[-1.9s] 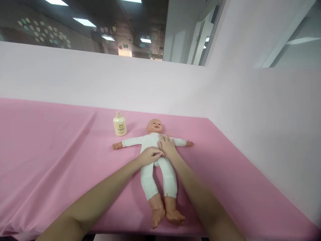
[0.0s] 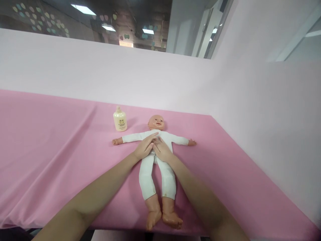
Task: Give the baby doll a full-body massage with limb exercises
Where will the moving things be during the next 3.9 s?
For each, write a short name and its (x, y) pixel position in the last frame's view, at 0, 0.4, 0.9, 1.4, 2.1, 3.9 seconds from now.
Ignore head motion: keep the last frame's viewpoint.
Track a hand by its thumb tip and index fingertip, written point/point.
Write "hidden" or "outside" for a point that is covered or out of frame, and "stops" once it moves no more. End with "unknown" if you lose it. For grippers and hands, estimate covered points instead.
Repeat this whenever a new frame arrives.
left hand: (154, 143)/(159, 140) (152, 138)/(156, 135) (155, 145)/(160, 145) (149, 138)/(152, 133) (139, 137)/(140, 133) unknown
right hand: (152, 143)/(147, 140) (153, 142)/(148, 142) (152, 140)/(149, 136) (162, 137)/(163, 131) (174, 137)/(173, 136) (192, 135)/(193, 134)

